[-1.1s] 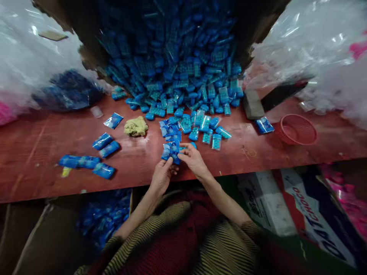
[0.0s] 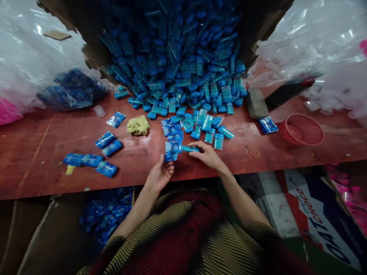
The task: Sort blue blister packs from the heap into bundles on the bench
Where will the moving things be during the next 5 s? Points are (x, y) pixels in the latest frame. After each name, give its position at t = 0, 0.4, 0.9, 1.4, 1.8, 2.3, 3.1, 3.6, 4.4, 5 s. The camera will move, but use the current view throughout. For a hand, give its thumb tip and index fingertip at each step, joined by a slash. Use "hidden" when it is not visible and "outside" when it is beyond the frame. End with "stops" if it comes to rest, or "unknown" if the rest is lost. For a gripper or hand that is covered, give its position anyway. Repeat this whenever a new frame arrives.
blue candy container: (190, 149) (188, 156) (187, 155) (174, 159) (174, 156) (179, 162) (165, 157) (114, 158) stops
blue printed label sleeve: (171, 156) (172, 158) (172, 156) (170, 156) (171, 152) (176, 159) (163, 156) (114, 158) stops
crumpled yellow cloth: (138, 125) (138, 125) (138, 125) (138, 125) (138, 125) (138, 125) (138, 125) (138, 125) (148, 131) (146, 133)
left hand: (164, 155)/(167, 160) (166, 154)/(169, 159) (165, 155)/(168, 157) (168, 154)/(168, 153) (173, 150)/(175, 150) (176, 158)/(179, 155) (161, 153)/(167, 154) (147, 143)/(141, 136) (154, 137)/(148, 127) (146, 143)/(141, 134)
right hand: (189, 153)/(186, 146) (187, 160)/(184, 153) (185, 159)/(184, 152) (182, 161)/(175, 157) (175, 166)/(176, 148) (179, 173)/(175, 139) (174, 167)/(171, 145) (165, 147)/(162, 139) (178, 147)/(178, 143) (164, 149)/(162, 133)

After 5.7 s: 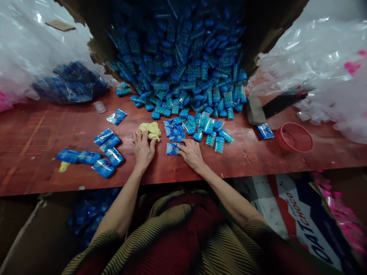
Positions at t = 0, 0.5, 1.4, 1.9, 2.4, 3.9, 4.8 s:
blue candy container: (198, 135) (198, 135) (198, 135) (198, 136) (193, 144) (189, 159) (187, 161)
blue printed label sleeve: (174, 149) (173, 151) (175, 156) (174, 159) stops
left hand: (155, 140)/(148, 131) (172, 156)/(170, 152) (173, 154)/(172, 156) (168, 154)/(168, 160) (165, 153)/(168, 159) stops
right hand: (178, 150)/(176, 145) (178, 149)/(175, 147) (175, 153)/(178, 161) (195, 142)/(195, 141) (195, 146)/(197, 143) (192, 162)/(188, 157) (190, 165)/(185, 161)

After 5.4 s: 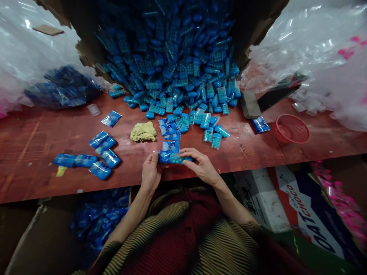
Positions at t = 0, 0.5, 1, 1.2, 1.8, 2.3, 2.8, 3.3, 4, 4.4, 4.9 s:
blue candy container: (181, 158) (181, 158) (172, 152) (169, 155) (175, 163) (175, 163) (175, 162) (172, 160) (121, 151) stops
blue printed label sleeve: (166, 157) (164, 156) (167, 150) (165, 153) (172, 159) (173, 160) (173, 160) (171, 159) (121, 151) stops
left hand: (158, 152)/(159, 157) (156, 152)/(157, 156) (168, 151)/(167, 151) (169, 152)/(167, 151) (172, 162)/(177, 157) (176, 164)/(180, 158) (177, 164)/(181, 160) (176, 161)/(180, 159) (153, 141)/(143, 129) (144, 136)/(143, 131) (149, 140)/(148, 137)
right hand: (184, 162)/(179, 158) (183, 160)/(179, 156) (178, 159)/(172, 154) (174, 164)/(168, 155) (179, 179)/(170, 146) (179, 178)/(170, 150) (179, 174)/(170, 150) (174, 168)/(169, 152) (162, 150)/(162, 137) (146, 132)/(144, 133) (175, 147)/(174, 146)

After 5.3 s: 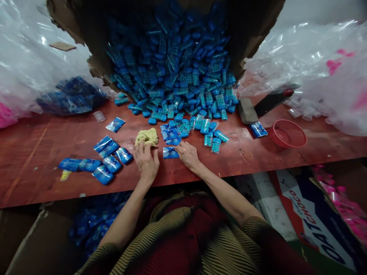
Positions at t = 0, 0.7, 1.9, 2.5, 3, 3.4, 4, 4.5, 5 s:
blue candy container: (208, 140) (208, 140) (194, 144) (189, 153) (187, 156) (188, 155) (182, 160) (175, 166) (177, 167)
blue printed label sleeve: (170, 153) (169, 156) (173, 163) (175, 161) (173, 162) (173, 163) (170, 160) (172, 163) (175, 164)
left hand: (156, 150)/(152, 144) (169, 155)/(168, 156) (169, 157)/(170, 164) (169, 158)/(171, 165) (167, 159)/(168, 165) (165, 160)/(166, 166) (171, 158)/(170, 158) (171, 162)/(173, 158) (173, 162)/(176, 159)
right hand: (176, 150)/(175, 151) (171, 154)/(171, 159) (192, 146)/(191, 137) (187, 150)/(188, 142) (190, 154)/(189, 145) (189, 154)/(191, 147) (180, 165)/(188, 159) (178, 175)/(177, 155) (180, 178)/(174, 155)

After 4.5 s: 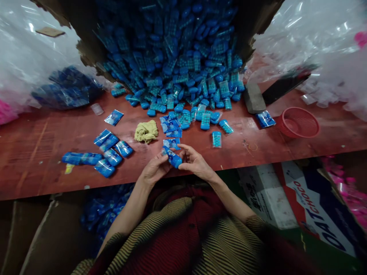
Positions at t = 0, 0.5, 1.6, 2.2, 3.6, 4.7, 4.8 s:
blue candy container: (112, 157) (112, 157) (112, 157) hidden (94, 162) stops
blue candy container: (174, 159) (177, 160) (178, 158) hidden (104, 184) stops
blue printed label sleeve: (112, 157) (112, 157) (112, 157) hidden (94, 162) stops
blue printed label sleeve: (171, 156) (174, 157) (175, 156) hidden (104, 184) stops
blue labelled candy container: (72, 158) (72, 158) (72, 158) hidden (53, 161) stops
left hand: (170, 155)/(172, 150) (173, 155)/(176, 151) (175, 154)/(180, 153) unknown
right hand: (178, 167)/(177, 147) (180, 170)/(173, 147) (180, 167)/(174, 147) (170, 161)/(166, 153) (174, 143)/(173, 141) (171, 147)/(170, 140) (171, 147)/(170, 143)

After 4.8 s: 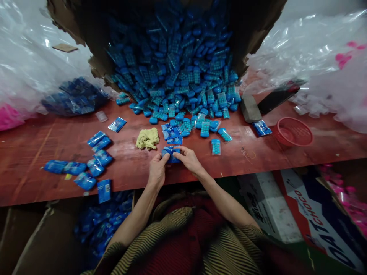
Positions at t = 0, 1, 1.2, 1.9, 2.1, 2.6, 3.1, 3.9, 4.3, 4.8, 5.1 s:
blue candy container: (216, 147) (211, 145) (204, 147) (190, 152) (189, 153) (182, 156) (179, 164) (180, 163) (180, 163) (150, 159) (120, 154)
blue printed label sleeve: (171, 155) (172, 160) (171, 158) (174, 160) (173, 160) (175, 157) (176, 161) (178, 161) (178, 162) (149, 158) (120, 154)
left hand: (171, 154)/(168, 155) (169, 155)/(169, 161) (168, 157)/(170, 162) (170, 157)/(170, 163) (169, 157)/(170, 162) (171, 155)/(172, 157) (175, 159)/(176, 156) (178, 161)/(180, 159) (179, 159)/(181, 160) (143, 157)/(152, 154) (139, 153)/(143, 152)
right hand: (172, 153)/(171, 150) (207, 147)/(210, 140) (200, 145)/(202, 137) (193, 153)/(194, 143) (192, 155)/(193, 144) (183, 163)/(187, 152) (182, 169)/(183, 153) (184, 167)/(178, 152) (182, 166)/(178, 152) (178, 164)/(172, 157) (170, 155)/(167, 146)

